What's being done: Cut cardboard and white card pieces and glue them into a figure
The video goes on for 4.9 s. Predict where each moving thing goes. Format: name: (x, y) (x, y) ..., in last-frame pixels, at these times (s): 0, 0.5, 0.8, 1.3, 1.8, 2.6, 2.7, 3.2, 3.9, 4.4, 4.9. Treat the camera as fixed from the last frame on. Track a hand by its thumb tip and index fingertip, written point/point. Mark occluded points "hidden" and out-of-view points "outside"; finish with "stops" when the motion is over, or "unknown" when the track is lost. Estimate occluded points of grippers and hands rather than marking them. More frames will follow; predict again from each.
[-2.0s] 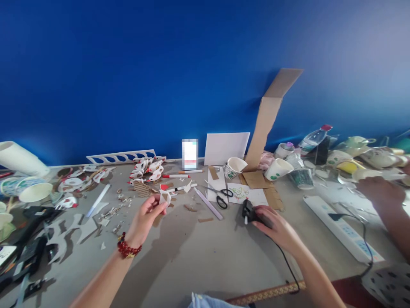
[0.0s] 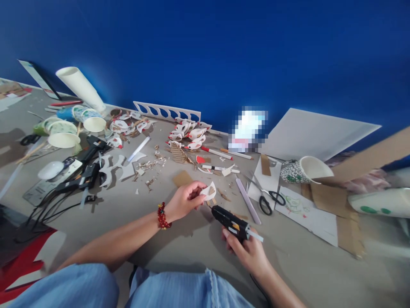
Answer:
right hand: (223, 232)/(225, 235) (224, 230)/(226, 239) (223, 229)/(226, 240) (223, 229)/(226, 240) (225, 227)/(228, 240) (231, 227)/(232, 235) stops

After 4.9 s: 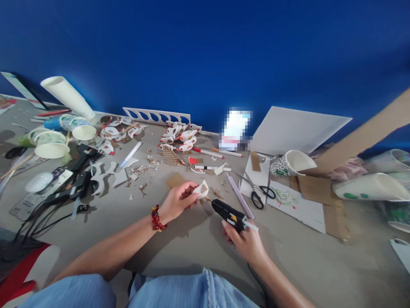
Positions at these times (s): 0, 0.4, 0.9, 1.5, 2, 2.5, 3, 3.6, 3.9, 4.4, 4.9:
black hot glue gun: (229, 215) (228, 216) (227, 218) (235, 225) (285, 223) (276, 218) (278, 220) stops
white card figure with a black eye: (201, 190) (201, 190) (201, 189) (201, 188) (201, 189) (202, 190) (183, 168) (190, 176) (194, 179) (194, 180) (203, 192)
thin curved cardboard strip: (217, 192) (217, 192) (217, 192) (217, 192) (217, 192) (217, 192) (217, 192) (216, 196) (216, 201) (212, 209) (209, 212)
left hand: (200, 194)/(199, 189) (200, 194)/(199, 190) (200, 194)/(199, 190) (199, 192)/(200, 189) (199, 192)/(200, 189) (200, 193)/(201, 190) (179, 174)/(180, 169) (186, 180)/(188, 175) (189, 183)/(190, 178) (191, 184)/(192, 179) (200, 195)/(201, 190)
right hand: (224, 221)/(227, 234) (224, 222)/(227, 236) (223, 223)/(225, 231) (233, 231)/(232, 226) (288, 234)/(296, 227) (273, 227)/(276, 216) (228, 207)/(224, 205) (227, 200)/(224, 204) (223, 210)/(220, 206) (230, 219)/(223, 220) (225, 215)/(217, 215)

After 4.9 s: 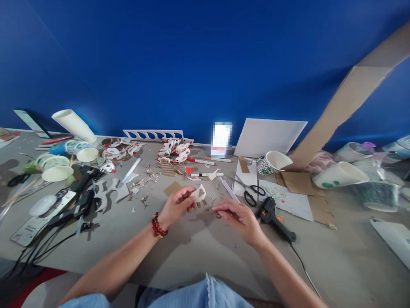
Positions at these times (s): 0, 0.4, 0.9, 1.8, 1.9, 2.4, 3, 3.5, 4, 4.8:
white card figure with a black eye: (199, 194) (203, 199) (203, 200) (203, 199) (203, 199) (203, 199) (203, 200) (204, 200) (204, 201) (209, 209)
thin curved cardboard strip: (207, 212) (204, 215) (205, 213) (204, 212) (204, 212) (204, 213) (205, 212) (204, 214) (204, 214) (208, 221)
left hand: (197, 197)/(198, 193) (200, 202)/(200, 198) (200, 202)/(201, 198) (200, 202)/(201, 198) (200, 202)/(201, 198) (200, 202)/(202, 198) (200, 202)/(202, 198) (201, 203)/(202, 199) (201, 203)/(202, 199) (206, 211)/(208, 207)
right hand: (220, 211)/(214, 212) (216, 210)/(217, 208) (214, 208)/(217, 209) (213, 207)/(217, 208) (213, 207)/(217, 208) (212, 207)/(217, 208) (215, 205)/(215, 204) (211, 210)/(213, 203) (212, 210)/(213, 203) (218, 204)/(217, 198)

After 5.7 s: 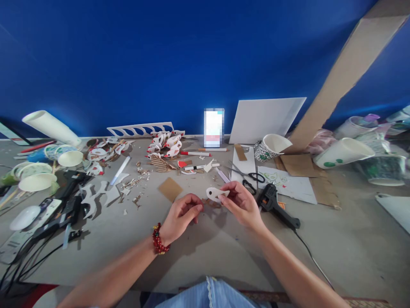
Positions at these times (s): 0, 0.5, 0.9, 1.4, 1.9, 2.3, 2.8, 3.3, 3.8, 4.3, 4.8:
white card figure with a black eye: (216, 194) (213, 195) (208, 198) (203, 197) (188, 186) (195, 192) (214, 222) (203, 203) (159, 165) (153, 165) (156, 175)
left hand: (202, 205)/(201, 208) (204, 206)/(205, 210) (205, 217)/(206, 210) (200, 210)/(203, 204) (181, 185)/(181, 184) (188, 190)/(187, 191) (211, 217)/(204, 218) (196, 198)/(193, 201) (156, 168)/(154, 170) (149, 169)/(147, 172) (149, 177)/(149, 179)
right hand: (220, 196)/(222, 192) (217, 198)/(220, 193) (212, 203)/(214, 199) (210, 217)/(205, 206) (229, 189)/(227, 187) (234, 201)/(231, 203) (230, 198)/(228, 200) (248, 184)/(246, 185) (254, 186)/(252, 188) (200, 178)/(194, 176) (197, 163)/(193, 165)

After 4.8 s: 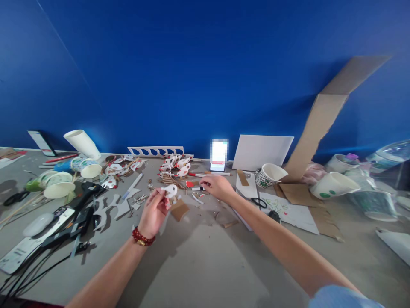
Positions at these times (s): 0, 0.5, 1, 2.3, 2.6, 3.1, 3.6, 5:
white card figure with a black eye: (170, 191) (201, 240) (201, 238) (200, 235) (201, 236) (201, 238) (201, 236) (206, 226)
thin cardboard strip: (231, 224) (231, 224) (231, 224) (231, 224) (231, 224) (225, 228) (225, 228) (223, 236)
small red card piece: (190, 184) (190, 184) (190, 184) (194, 191) stops
white marker with a black band: (201, 188) (201, 189) (207, 179) hidden (209, 185) stops
left hand: (164, 192)/(163, 194) (199, 234)/(193, 233) (198, 232)/(193, 231) (197, 230)/(192, 230) (198, 231)/(192, 231) (197, 232)/(192, 231) (198, 231)/(192, 232) (200, 221)/(195, 225)
right hand: (204, 184)/(201, 185) (211, 188)/(208, 189) (215, 180)/(213, 180) (200, 196)/(197, 196) (209, 190)/(205, 191) (233, 221)/(231, 225) (230, 229)/(226, 232) (226, 225)/(225, 224)

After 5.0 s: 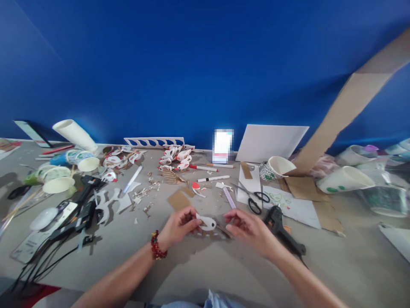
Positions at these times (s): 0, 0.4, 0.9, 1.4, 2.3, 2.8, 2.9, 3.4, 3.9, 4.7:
white card figure with a black eye: (207, 223) (211, 219) (233, 211) (225, 214) (221, 219) (242, 208) (251, 205) (261, 203) (249, 206) (225, 215)
small cardboard square with one white side: (179, 201) (179, 201) (179, 201) (175, 199) (176, 208) hidden hidden hidden (178, 214) (178, 214)
small red card piece: (195, 185) (195, 185) (195, 185) (195, 185) (195, 185) (195, 185) (195, 185) (192, 200) (194, 191) (197, 201)
left hand: (201, 220)/(196, 222) (205, 217)/(202, 220) (190, 206)/(188, 199) (174, 205)/(178, 193) (181, 201)/(182, 192) (192, 202)/(196, 195) (196, 204)/(202, 194) (192, 201)/(198, 198) (194, 187)/(201, 186) (200, 203)/(203, 205)
right hand: (227, 223)/(226, 220) (218, 223)/(220, 227) (244, 212)/(244, 220) (235, 217)/(236, 223) (232, 221)/(232, 227) (253, 214)/(251, 216) (261, 213)/(259, 214) (270, 211)/(268, 212) (259, 214)/(259, 216) (236, 219)/(236, 225)

